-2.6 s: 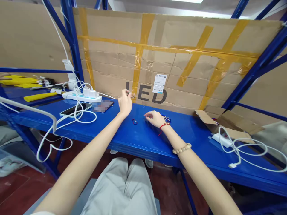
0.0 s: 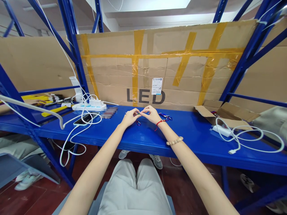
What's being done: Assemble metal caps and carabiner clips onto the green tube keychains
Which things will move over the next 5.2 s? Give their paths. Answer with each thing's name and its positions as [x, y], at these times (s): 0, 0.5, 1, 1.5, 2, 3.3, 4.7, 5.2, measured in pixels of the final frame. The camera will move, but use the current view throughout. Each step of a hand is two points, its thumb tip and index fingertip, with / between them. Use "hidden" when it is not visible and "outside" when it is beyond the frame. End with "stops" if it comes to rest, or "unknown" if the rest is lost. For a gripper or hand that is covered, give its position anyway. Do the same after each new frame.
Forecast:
right hand: [140, 113]/[141, 113] [150, 115]/[152, 116] [147, 117]/[149, 118] [147, 117]/[149, 118] [141, 113]/[140, 113] [149, 118]/[150, 118] [148, 118]/[150, 118] [146, 119]/[149, 120]

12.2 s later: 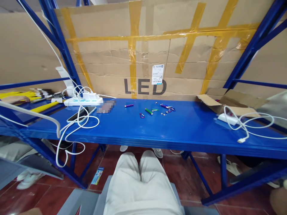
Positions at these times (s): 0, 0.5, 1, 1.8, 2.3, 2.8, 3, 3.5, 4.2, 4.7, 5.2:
green tube keychain: [149, 111] [149, 111] [149, 111] [148, 113] [143, 111] [140, 109] [142, 108] [142, 109] [136, 104] [140, 106] [144, 109]

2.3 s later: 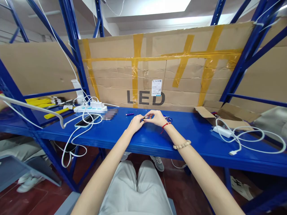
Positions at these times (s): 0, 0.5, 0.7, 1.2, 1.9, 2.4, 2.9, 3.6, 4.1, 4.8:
green tube keychain: [143, 119] [141, 118] [142, 117] [142, 118] [137, 113] [141, 115] [144, 118] stops
left hand: [145, 121]/[147, 120] [144, 119]/[145, 118] [146, 118]/[146, 119] [147, 119]/[147, 120] [140, 112]/[141, 114] [144, 114]/[144, 117] [146, 116]/[145, 120] [145, 116]/[144, 120] [144, 115]/[145, 118] [145, 117]/[146, 118]
right hand: [145, 120]/[145, 118] [150, 121]/[151, 119] [151, 120]/[152, 120] [148, 116]/[148, 116] [152, 111]/[150, 110] [159, 114]/[160, 115] [155, 114]/[155, 111] [152, 112]/[153, 111] [147, 111]/[146, 110] [144, 114]/[144, 113]

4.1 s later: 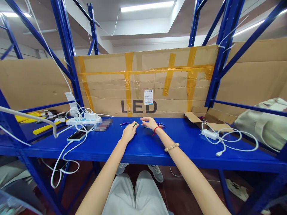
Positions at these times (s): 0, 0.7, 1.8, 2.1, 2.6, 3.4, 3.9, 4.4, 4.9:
green tube keychain: [135, 125] [137, 125] [143, 131] [142, 130] [139, 125] [140, 127] stops
left hand: [138, 124]/[138, 127] [138, 126]/[140, 127] [142, 132]/[146, 131] [142, 131]/[146, 129] [140, 126]/[143, 124] [141, 127]/[142, 127] [141, 127]/[143, 124] [141, 128]/[143, 127] [142, 128]/[144, 127]
right hand: [140, 120]/[140, 119] [138, 123]/[138, 122] [143, 133]/[146, 133] [141, 129]/[144, 132] [141, 123]/[141, 122] [142, 126]/[143, 126] [141, 126]/[142, 126] [142, 127]/[142, 127] [142, 124]/[142, 125]

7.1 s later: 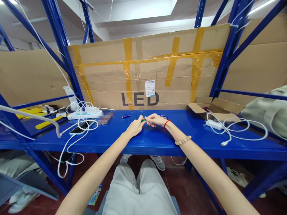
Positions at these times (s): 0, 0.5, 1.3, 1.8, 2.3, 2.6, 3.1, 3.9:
right hand: [144, 119]/[148, 125] [144, 116]/[148, 122] [144, 116]/[145, 117] [145, 120]/[146, 119] [144, 121]/[146, 121] [144, 119]/[146, 120] stops

